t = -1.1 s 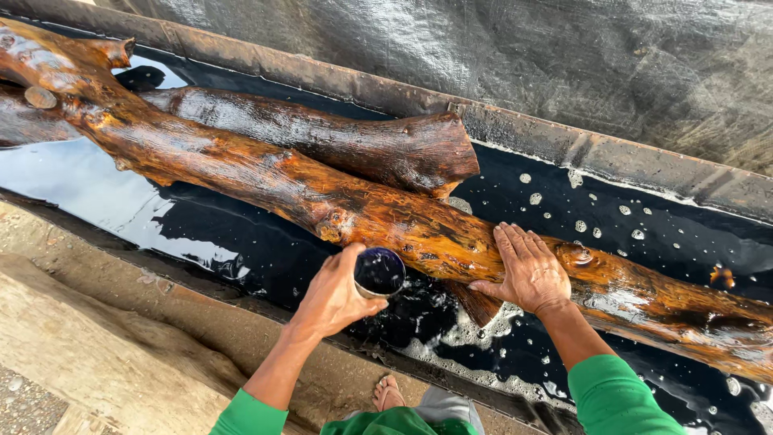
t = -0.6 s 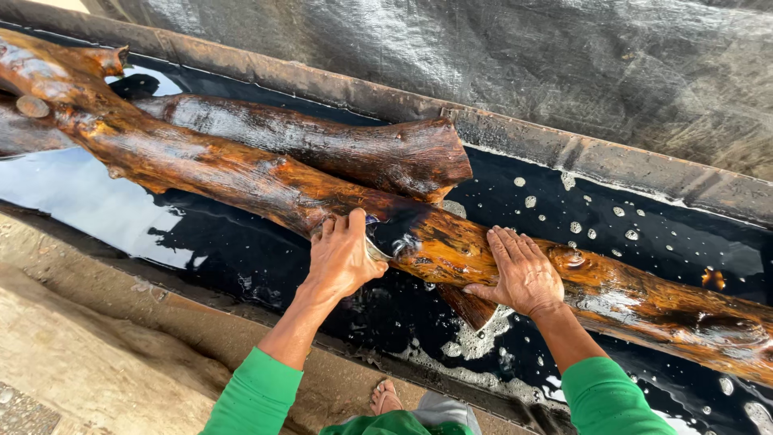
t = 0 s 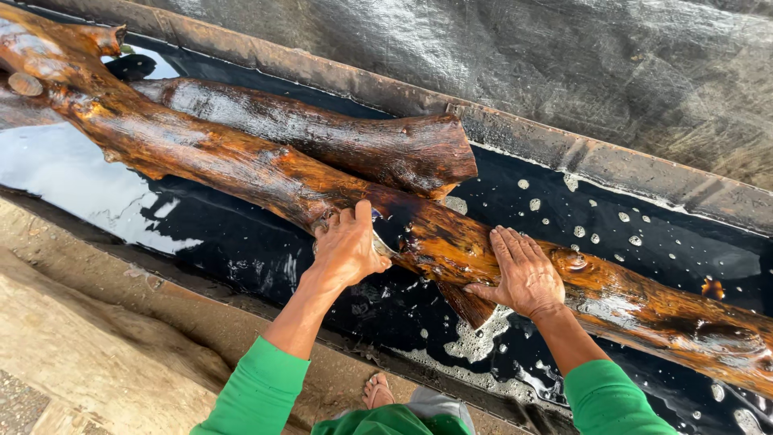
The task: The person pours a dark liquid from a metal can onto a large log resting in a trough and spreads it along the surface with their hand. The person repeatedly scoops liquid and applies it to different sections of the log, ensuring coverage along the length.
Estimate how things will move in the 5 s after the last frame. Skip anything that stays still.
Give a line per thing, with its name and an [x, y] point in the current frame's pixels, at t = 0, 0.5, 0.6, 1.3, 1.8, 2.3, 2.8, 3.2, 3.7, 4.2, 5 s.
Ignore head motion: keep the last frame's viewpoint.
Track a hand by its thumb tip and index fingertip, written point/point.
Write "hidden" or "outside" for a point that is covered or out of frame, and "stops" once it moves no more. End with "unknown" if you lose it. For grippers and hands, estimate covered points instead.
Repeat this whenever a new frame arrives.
metal can: [367, 243] [354, 235] [354, 232] [362, 223] [375, 221] [363, 233] [371, 305] [355, 295] [378, 302] [327, 237] [306, 210]
left hand: [390, 265]/[367, 214] [387, 259]/[375, 204] [387, 257]/[377, 203] [384, 251]/[390, 206] [393, 251]/[401, 194] [383, 254]/[385, 211] [367, 333]/[372, 275] [367, 321]/[385, 271] [383, 332]/[385, 273] [336, 266]/[306, 213] [324, 232]/[295, 179]

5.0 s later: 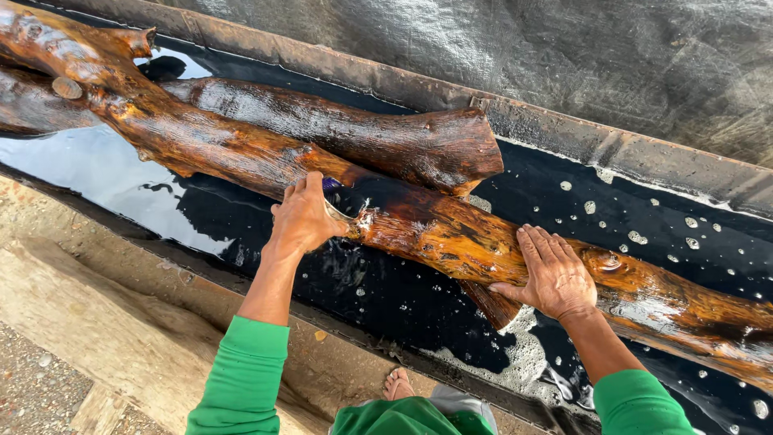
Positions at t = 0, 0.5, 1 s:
left hand: [348, 229]/[320, 177] [346, 229]/[325, 173] [343, 227]/[335, 167]

